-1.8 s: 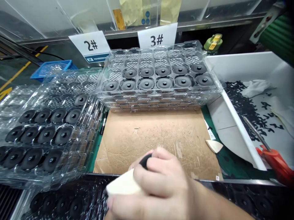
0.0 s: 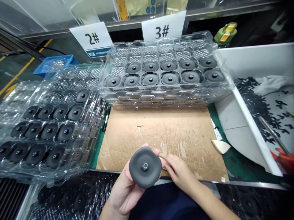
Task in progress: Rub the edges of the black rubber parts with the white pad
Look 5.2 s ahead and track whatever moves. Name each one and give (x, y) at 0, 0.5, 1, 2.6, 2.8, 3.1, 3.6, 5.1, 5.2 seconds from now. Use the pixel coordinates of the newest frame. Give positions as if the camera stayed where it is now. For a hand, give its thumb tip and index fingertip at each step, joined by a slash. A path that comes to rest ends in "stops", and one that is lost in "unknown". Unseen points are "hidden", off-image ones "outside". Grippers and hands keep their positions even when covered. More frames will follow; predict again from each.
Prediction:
black rubber disc: (145, 167) hidden hidden (138, 200) (149, 195) (166, 188) (182, 181) outside outside
white wedge-shaped pad: (162, 161) (154, 154) (141, 142) (127, 176) (139, 188) (172, 148) (175, 148) stops
right hand: (169, 160)/(161, 152) (157, 172)/(139, 165) (159, 154)/(141, 149) (131, 212)/(115, 200) (162, 204)/(142, 195) (180, 150)/(173, 141) (193, 162)/(184, 155) outside outside

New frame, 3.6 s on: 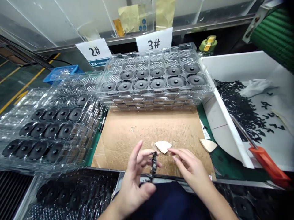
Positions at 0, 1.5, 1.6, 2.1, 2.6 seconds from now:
black rubber disc: (153, 167) (142, 210) (143, 211) outside outside
left hand: (147, 179)/(141, 144) outside/(141, 163) outside/(142, 163) outside/(151, 170) outside/(144, 171)
right hand: (175, 158)/(167, 151) outside/(149, 217) outside/(152, 219) outside outside

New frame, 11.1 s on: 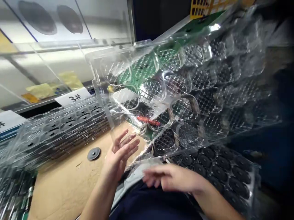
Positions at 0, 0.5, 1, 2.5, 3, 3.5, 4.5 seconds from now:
empty clear plastic tray: (186, 95) (177, 141) (217, 152) (103, 141) stops
black rubber disc: hidden (142, 66) (142, 66) (142, 66) (141, 69) (133, 93) (101, 193)
left hand: (130, 142)/(127, 131) (140, 159)/(138, 151) (148, 153)/(152, 150) unknown
right hand: (166, 190)/(143, 175) (192, 142)/(194, 129) (218, 148)/(219, 146) (185, 100)/(189, 92) (128, 62)/(133, 60) unknown

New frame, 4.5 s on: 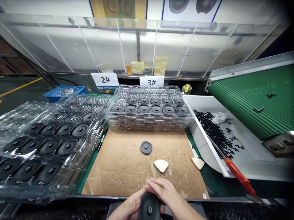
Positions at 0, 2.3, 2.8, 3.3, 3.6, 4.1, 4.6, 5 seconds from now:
white wedge-shaped pad: (161, 165) (139, 167) (171, 169) (151, 171) (158, 176) (139, 166) (142, 163) (159, 182)
black rubber disc: (150, 208) hidden (145, 188) (140, 179) (140, 178) (141, 188) (143, 188) (142, 190)
right hand: (156, 208)/(146, 182) (154, 175)/(144, 171) (171, 175)/(165, 164) (159, 170)/(151, 166) (162, 175)/(157, 167) (148, 181)/(139, 168) (158, 164)/(147, 161) (162, 181)/(155, 173)

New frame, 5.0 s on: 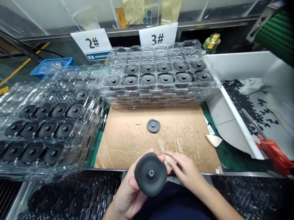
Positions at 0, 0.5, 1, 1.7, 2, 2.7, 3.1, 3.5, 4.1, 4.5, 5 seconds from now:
white wedge-shaped pad: (169, 161) (140, 182) (164, 152) (139, 172) (135, 173) (144, 166) (149, 161) (166, 148) (158, 162) (140, 169) (166, 162)
black rubber disc: (151, 174) (148, 173) (145, 172) (146, 162) (147, 164) (147, 169) (151, 165) (144, 157) (138, 157) (148, 159) (153, 167)
right hand: (173, 162)/(165, 153) (162, 186)/(144, 180) (172, 157)/(160, 150) (153, 192)/(137, 176) (154, 187)/(138, 171) (169, 161)/(161, 153) (175, 174)/(156, 168) (168, 150)/(161, 144) (167, 165)/(156, 156) (156, 188)/(140, 172) (172, 172)/(157, 161)

